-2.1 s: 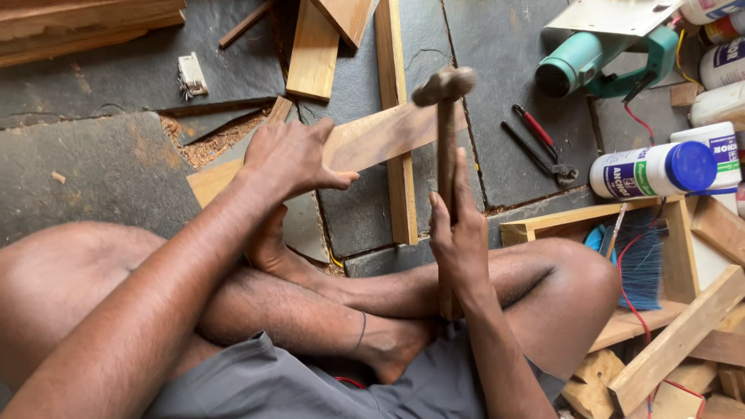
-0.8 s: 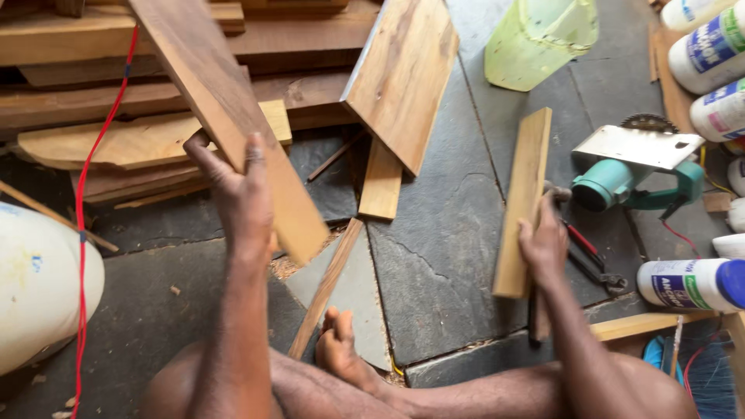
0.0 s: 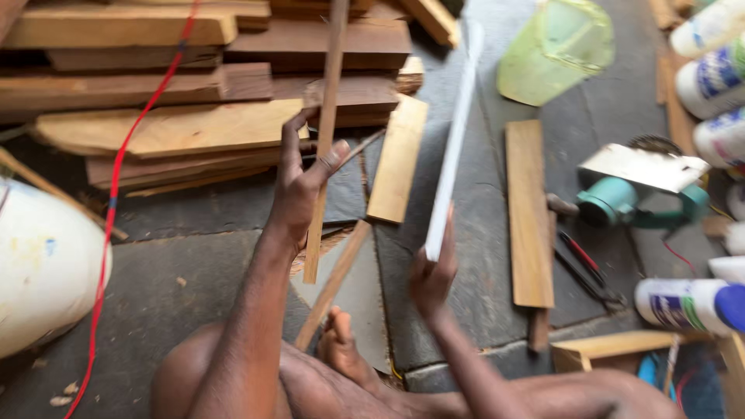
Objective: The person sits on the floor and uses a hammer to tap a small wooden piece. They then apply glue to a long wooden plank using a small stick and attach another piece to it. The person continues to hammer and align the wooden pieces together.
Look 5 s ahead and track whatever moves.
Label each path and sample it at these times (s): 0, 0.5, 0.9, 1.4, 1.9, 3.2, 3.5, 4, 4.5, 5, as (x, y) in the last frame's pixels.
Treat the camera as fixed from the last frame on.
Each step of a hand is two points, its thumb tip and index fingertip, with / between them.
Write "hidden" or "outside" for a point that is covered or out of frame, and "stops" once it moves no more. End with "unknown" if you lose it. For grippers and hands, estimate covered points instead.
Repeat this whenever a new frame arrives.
long two-tone plank with nails: (328, 116) (443, 233) (452, 236) (456, 240) (466, 252) (449, 196) (459, 199) (492, 214) (505, 208) (505, 205)
wide wooden panel with white edge: (454, 140) (455, 246) (464, 238) (475, 228) (487, 217) (514, 205) (513, 206) (535, 180) (535, 150) hidden
left hand: (346, 147)/(318, 108) (461, 296)/(435, 213) (480, 303)/(429, 211) (485, 303)/(422, 198) (500, 301)/(445, 226) (473, 231)/(439, 177) (489, 225)/(454, 175) (520, 243)/(479, 186) (536, 238)/(497, 191) (530, 237)/(490, 189)
right hand: (427, 250)/(451, 223) (385, 334)/(409, 308) (379, 352)/(419, 314) (381, 344)/(429, 309) (377, 345)/(423, 309) (380, 316)/(452, 286) (415, 315)/(470, 279) (439, 319)/(453, 294) (455, 314)/(465, 295) (449, 313)/(466, 290)

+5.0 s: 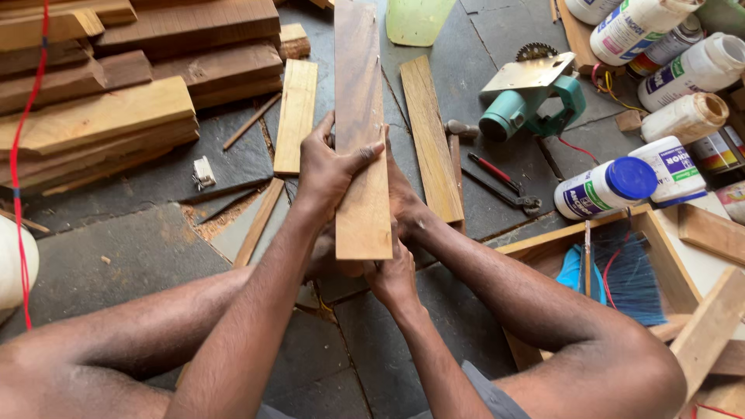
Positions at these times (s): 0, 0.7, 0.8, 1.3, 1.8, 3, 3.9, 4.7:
long two-tone plank with nails: (361, 128) (357, 124) (356, 124) (359, 125) (367, 127) (362, 128) (369, 130) (377, 133)
short pale yellow plank: (296, 116) (296, 116) (296, 116) (296, 116) (296, 116) (335, 311) (385, 282) (339, 281)
left hand: (383, 149)/(353, 119) (381, 137)/(352, 111) (381, 136)/(350, 108) (383, 141)/(346, 111) (334, 137)/(315, 127) (379, 255)/(376, 209) (413, 318)/(390, 287) (364, 290)/(349, 278)
right hand: (366, 252)/(379, 228) (418, 213)/(412, 177) (441, 187)/(444, 159) (433, 205)/(457, 157) (371, 256)/(375, 210) (388, 258)/(367, 205) (410, 230)/(381, 212) (414, 230)/(386, 209)

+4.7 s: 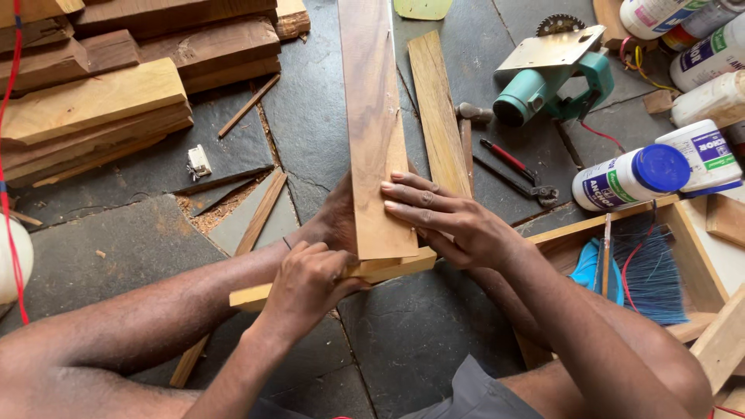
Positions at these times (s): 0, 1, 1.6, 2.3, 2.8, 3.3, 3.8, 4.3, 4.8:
short pale yellow plank: (333, 279) (297, 264) (300, 253) (297, 260) stops
left hand: (363, 285)/(347, 273) (347, 268)/(372, 238) (339, 258)/(368, 245) (328, 261)/(363, 247) (327, 261)/(361, 243) (330, 260)/(363, 243) (332, 263)/(361, 246) (328, 264)/(364, 244) (326, 264)/(363, 244)
right hand: (415, 226)/(385, 204) (402, 270)/(392, 199) (403, 269)/(394, 199) (399, 275)/(387, 203) (410, 255)/(388, 199) stops

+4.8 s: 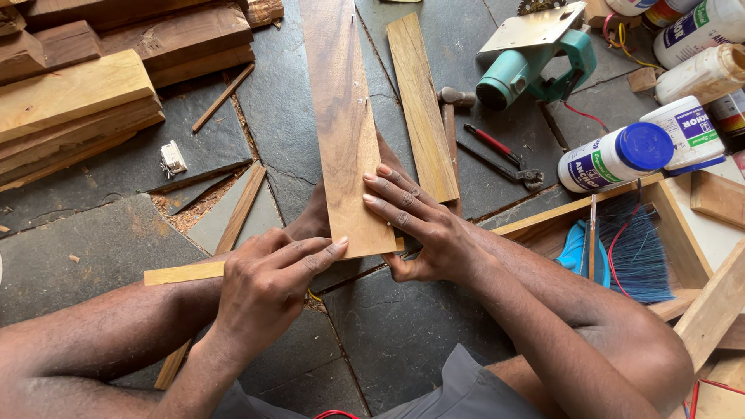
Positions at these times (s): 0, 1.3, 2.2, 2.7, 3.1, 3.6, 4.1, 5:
long two-tone plank with nails: (345, 114) (344, 115) (341, 116) (335, 112) (332, 115) (329, 117) (328, 117) (343, 110)
short pale yellow plank: (274, 262) (104, 191) (277, 272) (277, 260) (273, 261) (261, 258) (257, 257) (290, 252)
left hand: (305, 265)/(341, 243) (150, 176)/(170, 155) (319, 267)/(318, 241) (320, 266)/(338, 241) (315, 263)/(336, 238) (303, 262)/(332, 241) (302, 261)/(329, 242) (307, 272)/(325, 199)
right hand: (390, 249)/(367, 201) (379, 255)/(367, 199) (377, 259)/(365, 193) (373, 253)/(357, 196) (368, 257)/(354, 197) (372, 253)/(351, 196) (367, 256)/(348, 199) (355, 272)/(364, 199)

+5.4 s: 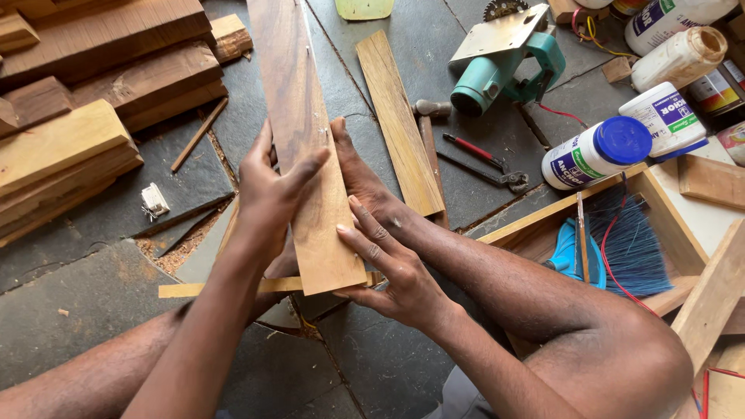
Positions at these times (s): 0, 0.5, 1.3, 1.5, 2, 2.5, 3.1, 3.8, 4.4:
long two-tone plank with nails: (303, 142) (310, 146) (320, 140) (316, 141) (306, 146) (309, 143) (305, 148) (308, 148) (302, 151)
short pale yellow plank: (270, 285) (270, 285) (278, 281) (249, 296) (230, 305) (226, 305) (214, 311) (199, 304) (212, 310)
left hand: (327, 157)/(274, 122) (332, 154)/(295, 105) (329, 294)/(347, 262) (319, 287)/(343, 264) (310, 300)/(315, 269) (311, 302)/(316, 273) (303, 303)/(311, 277) (300, 304)/(307, 280) (296, 304)/(303, 282)
right hand: (340, 301)/(340, 233) (341, 301)/(340, 235) (346, 293)/(346, 231) (355, 288)/(344, 228) (358, 288)/(340, 230) (356, 290)/(340, 232) (343, 300)/(345, 248) (342, 297)/(344, 250) (349, 296)/(339, 252)

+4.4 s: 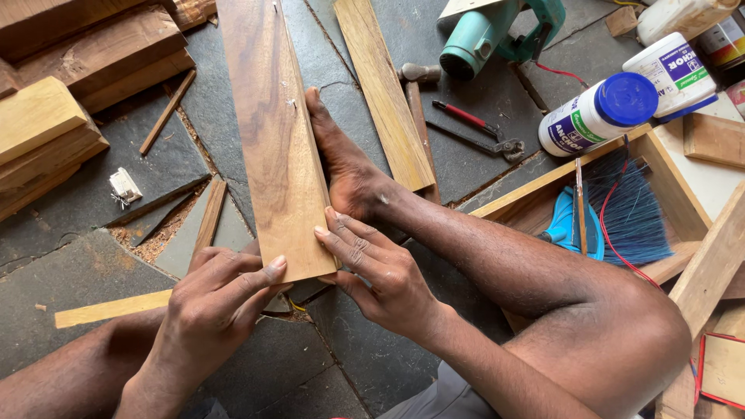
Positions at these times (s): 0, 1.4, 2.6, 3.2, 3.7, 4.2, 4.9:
long two-tone plank with nails: (272, 120) (269, 114) (284, 113) (280, 114) (295, 109) (299, 109) (293, 105)
short pale yellow plank: (186, 297) (192, 290) (209, 289) (215, 293) (280, 282) stops
left hand: (278, 286)/(284, 262) (283, 283)/(286, 260) (297, 285)/(303, 254) (328, 273)/(322, 236) (333, 268)/(340, 224) (358, 268)/(344, 189) (355, 264)/(348, 190)
right hand: (333, 275)/(319, 229) (338, 266)/(322, 226) (346, 265)/(337, 224) (344, 269)/(333, 225) (355, 263)/(345, 222) (354, 257)/(350, 217) (406, 157)/(434, 118)

